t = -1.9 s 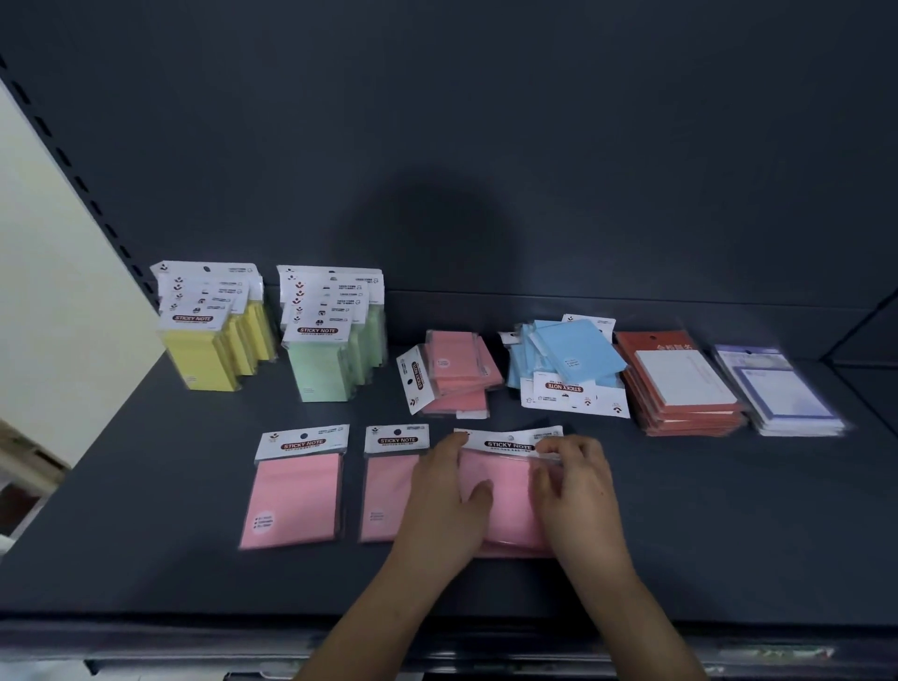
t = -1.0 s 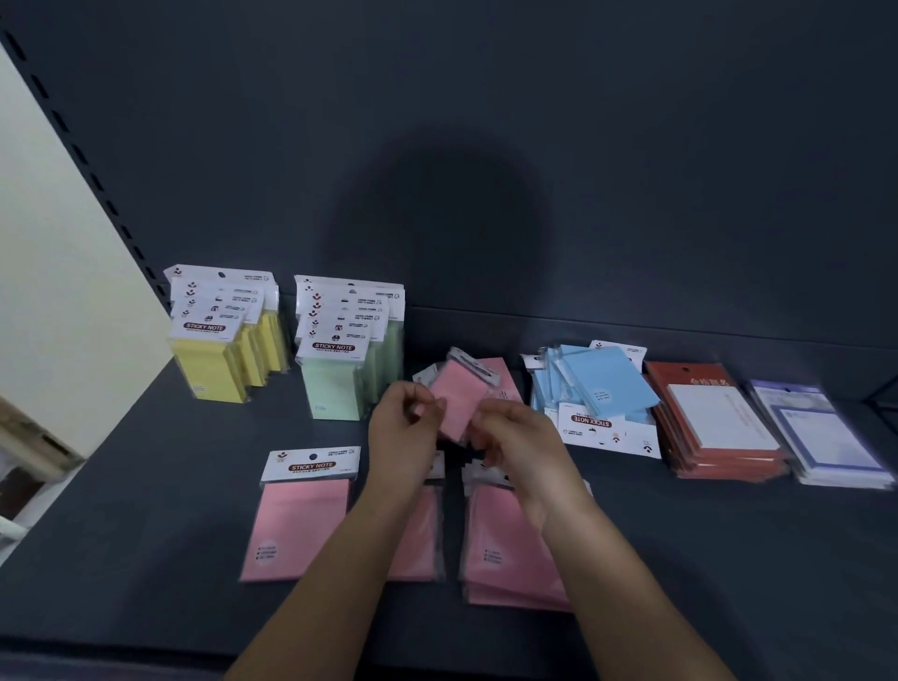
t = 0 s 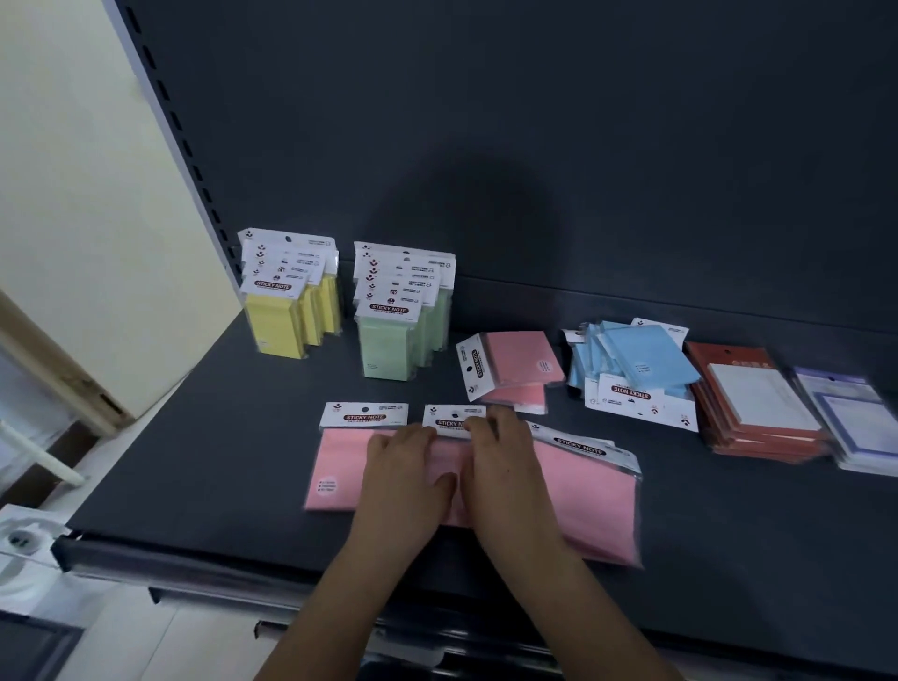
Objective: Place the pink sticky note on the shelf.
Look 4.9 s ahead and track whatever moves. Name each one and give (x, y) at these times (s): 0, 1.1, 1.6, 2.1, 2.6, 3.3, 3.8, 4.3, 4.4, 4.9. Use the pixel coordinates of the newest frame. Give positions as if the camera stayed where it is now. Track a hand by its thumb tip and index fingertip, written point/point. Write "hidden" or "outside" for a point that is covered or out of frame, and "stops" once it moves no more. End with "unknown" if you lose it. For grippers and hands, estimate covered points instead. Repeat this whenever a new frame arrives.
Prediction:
narrow pink sticky note pack: (449, 463) (462, 480) stops
square pink sticky note pack: (511, 359) (515, 344) (546, 405) (579, 484) (425, 444) (332, 455) (351, 456) stops
narrow pink sticky note pack: hidden hidden hidden (503, 358) (503, 358) (503, 358) (503, 358) (511, 356) (509, 357) (516, 378)
left hand: (445, 458)/(437, 415) (516, 357)/(502, 332) (513, 371)/(534, 346) (549, 479)/(565, 429) (398, 431)/(401, 388) (401, 423)/(408, 393) (529, 458)/(526, 468) (500, 382)/(488, 358) (503, 376)/(484, 357) (512, 409)/(530, 324)
right hand: (476, 478)/(462, 442) (510, 404)/(491, 380) (577, 368)/(590, 362) (614, 445)/(617, 442) (458, 404)/(452, 398) (439, 427)/(434, 397) (587, 475)/(578, 454) (511, 386)/(518, 358) (514, 383)/(516, 356) (504, 383)/(509, 340)

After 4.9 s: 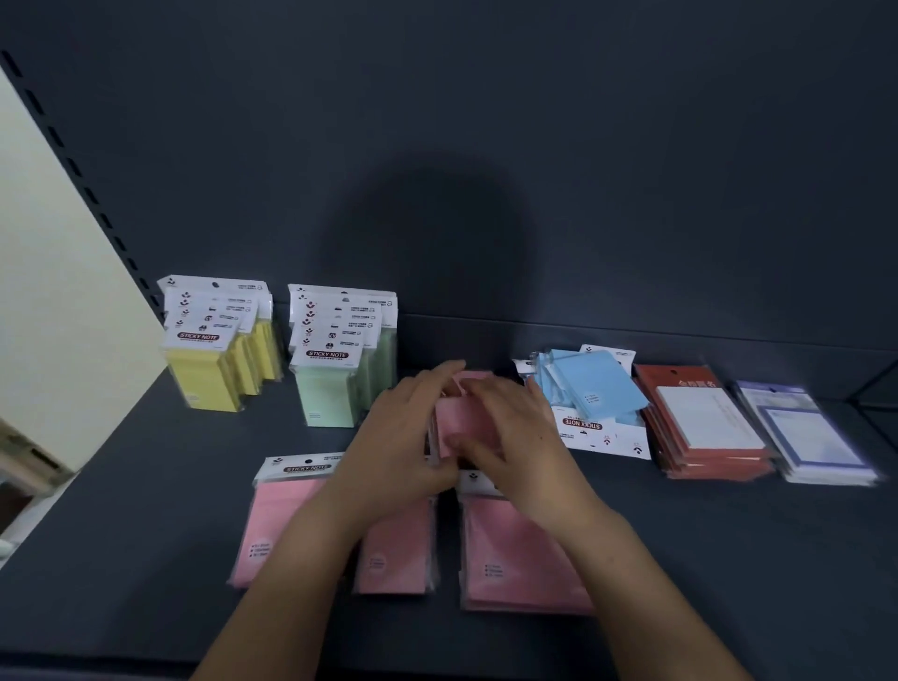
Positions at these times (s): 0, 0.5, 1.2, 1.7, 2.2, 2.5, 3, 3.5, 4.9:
narrow pink sticky note pack: (460, 424) (449, 489) (397, 536) stops
wide pink sticky note pack: (471, 426) (471, 426) (471, 426) (460, 410) (474, 392) (469, 391) (498, 458) (532, 550) (578, 517)
left hand: (457, 460)/(471, 367) (394, 458)/(402, 453) (364, 499)/(378, 451) (460, 436)/(440, 404) (458, 413)/(447, 375) (470, 443)/(449, 386) (516, 516)/(483, 455) (476, 493)/(481, 460) (528, 532)/(527, 458)
right hand: (448, 432)/(453, 382) (454, 447)/(449, 408) (397, 501)/(412, 459) (468, 446)/(485, 407) (495, 408)/(498, 397) (496, 420)/(475, 427) (542, 452)/(538, 435) (568, 515)/(567, 481) (586, 545)/(617, 484)

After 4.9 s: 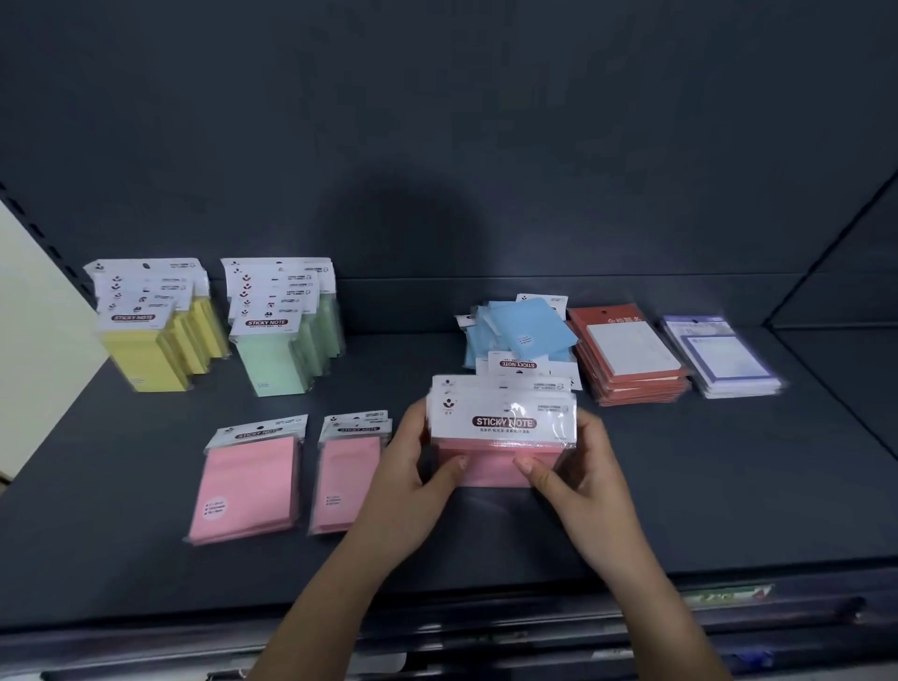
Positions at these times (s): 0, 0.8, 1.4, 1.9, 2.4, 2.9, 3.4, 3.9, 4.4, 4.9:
square pink sticky note pack: (250, 480) (250, 480) (250, 480) (250, 480) (250, 480) (250, 480) (250, 480) (260, 476) (230, 476) (345, 350)
wide pink sticky note pack: (501, 433) (391, 328) (403, 306) (405, 316) (403, 324) (401, 317) (395, 270) stops
left hand: (464, 457)/(458, 391) (364, 346)/(354, 295) (375, 332)/(367, 293) (373, 337)/(349, 301) (372, 325)/(367, 316) (379, 343)/(351, 301) (357, 362)/(357, 328) (247, 456)/(197, 448) (230, 457)/(207, 439) (351, 363)/(351, 323)
right hand: (516, 461)/(541, 405) (424, 346)/(436, 301) (442, 315)/(453, 284) (438, 323)/(462, 275) (449, 312)/(446, 282) (448, 314)/(439, 306) (425, 339)/(416, 334) (329, 434)/(310, 420) (280, 460)/(274, 431) (385, 360)/(385, 330)

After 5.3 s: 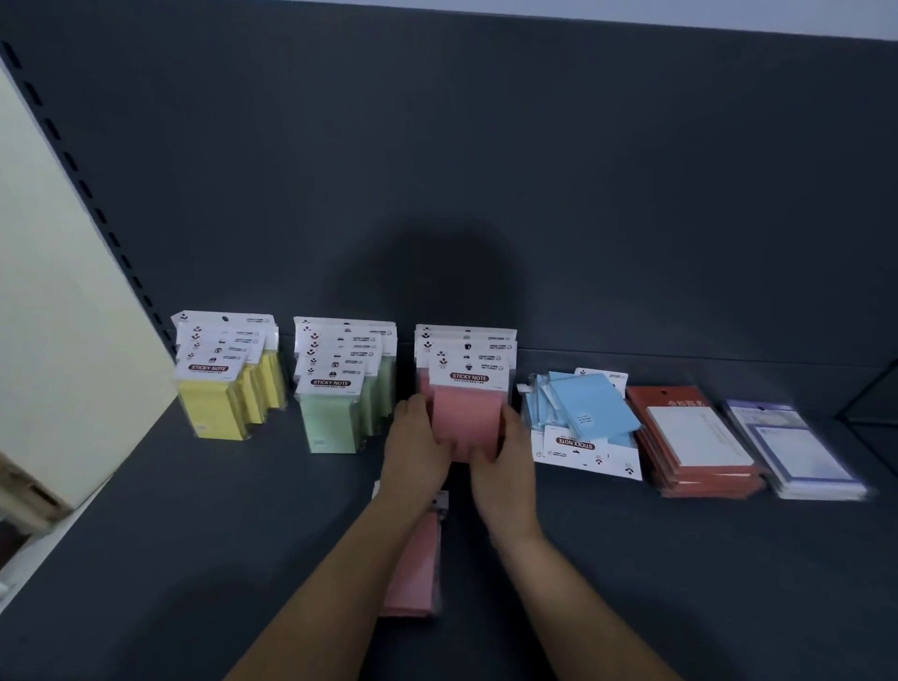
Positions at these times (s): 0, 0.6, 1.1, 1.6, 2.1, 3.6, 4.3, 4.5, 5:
square pink sticky note pack: (466, 407) (457, 391) (443, 407) (443, 407) (443, 407) hidden hidden hidden hidden
narrow pink sticky note pack: (415, 564) (415, 564) (407, 551) (432, 532) (456, 424) (449, 428) (460, 416) (460, 417) (475, 415)
left hand: (445, 440)/(436, 402) (433, 420)/(421, 388) (390, 488)/(373, 515) (421, 525)/(414, 497) (438, 457)/(426, 403) (439, 447)/(423, 404) (467, 433)/(427, 374) (463, 439)/(424, 373) (483, 433)/(442, 369)
right hand: (478, 453)/(488, 400) (467, 452)/(497, 401) (436, 517)/(460, 563) (439, 540)/(440, 501) (464, 450)/(481, 402) (455, 438)/(461, 387) (462, 424)/(501, 384) (463, 431)/(501, 382) (473, 430)/(503, 379)

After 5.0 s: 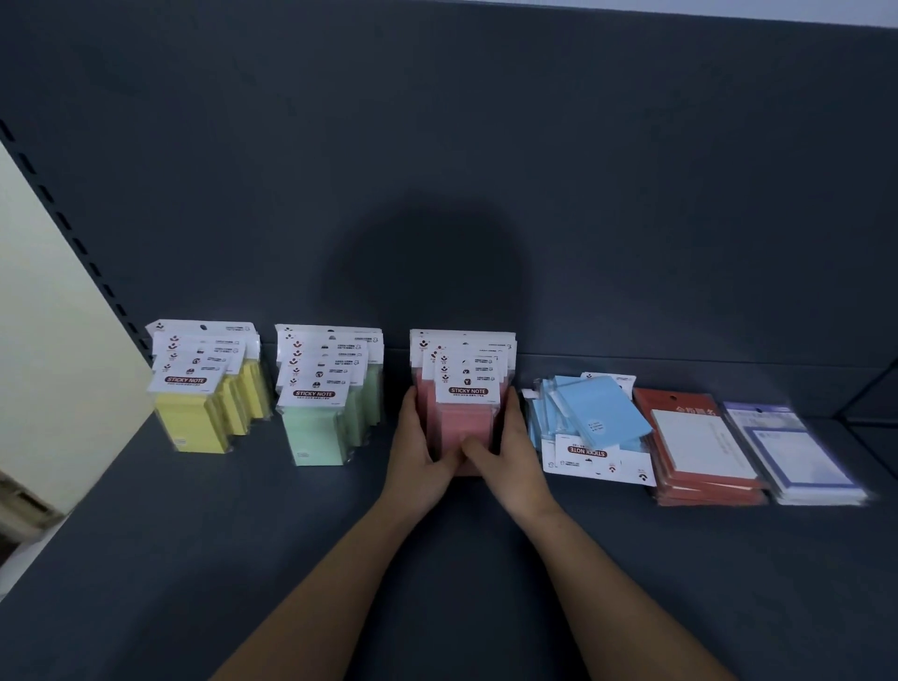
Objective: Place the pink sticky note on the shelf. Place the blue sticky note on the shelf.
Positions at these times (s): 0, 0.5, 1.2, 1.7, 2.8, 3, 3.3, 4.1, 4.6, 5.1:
square blue sticky note pack: (602, 411) (602, 411) (602, 411) (603, 417) (607, 540) (519, 569) (448, 562) (436, 568) stops
narrow blue sticky note pack: hidden hidden hidden hidden (584, 420) (584, 420) (584, 420) (588, 448) (617, 540) (620, 598)
left hand: (473, 443)/(431, 376) (480, 443)/(426, 384) (464, 497)/(439, 439) (579, 458)/(572, 419) (571, 529)/(552, 507) (497, 540)/(467, 505) (432, 528)/(394, 478) (557, 431)/(545, 432) (587, 521)/(577, 486) (536, 551)/(529, 514)
right hand: (463, 440)/(494, 384) (462, 440)/(504, 384) (470, 495)/(487, 439) (628, 463)/(627, 432) (610, 509)/(611, 476) (531, 553)/(522, 511) (459, 542)/(465, 502) (597, 468)/(591, 443) (575, 532)/(561, 493) (563, 552)/(588, 524)

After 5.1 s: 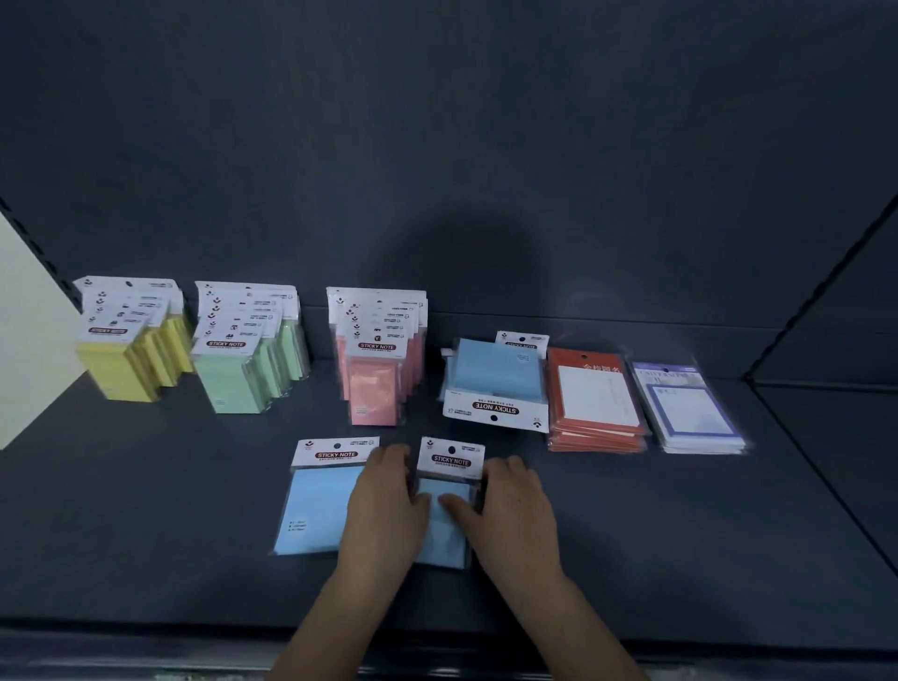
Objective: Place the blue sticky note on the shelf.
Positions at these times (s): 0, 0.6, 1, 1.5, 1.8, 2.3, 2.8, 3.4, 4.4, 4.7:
wide blue sticky note pack: (497, 382) (502, 373) (475, 399) (572, 515) (577, 524) stops
narrow blue sticky note pack: hidden hidden hidden (470, 380) (470, 380) (471, 376) (453, 447) (447, 513) (440, 510) (440, 510)
narrow blue sticky note pack: (522, 341) (522, 341) (522, 341) (522, 341) (522, 341) (522, 341) (522, 341) (522, 341) (498, 376) (448, 487)
left hand: (419, 485)/(417, 452) (452, 390)/(453, 402) (447, 335)/(448, 355) (526, 495)/(517, 468) (502, 462)/(494, 426) (460, 394)/(465, 362) (438, 451)/(444, 411) (453, 477)/(449, 433) (471, 397)/(469, 359) (436, 478)/(445, 464)
right hand: (442, 485)/(473, 464) (507, 425)/(498, 409) (469, 403)/(479, 337) (582, 487)/(591, 480) (589, 493)/(603, 461) (469, 401)/(476, 372) (466, 438)/(471, 426) (464, 465)/(471, 430) (509, 402)/(504, 376) (456, 485)/(458, 454)

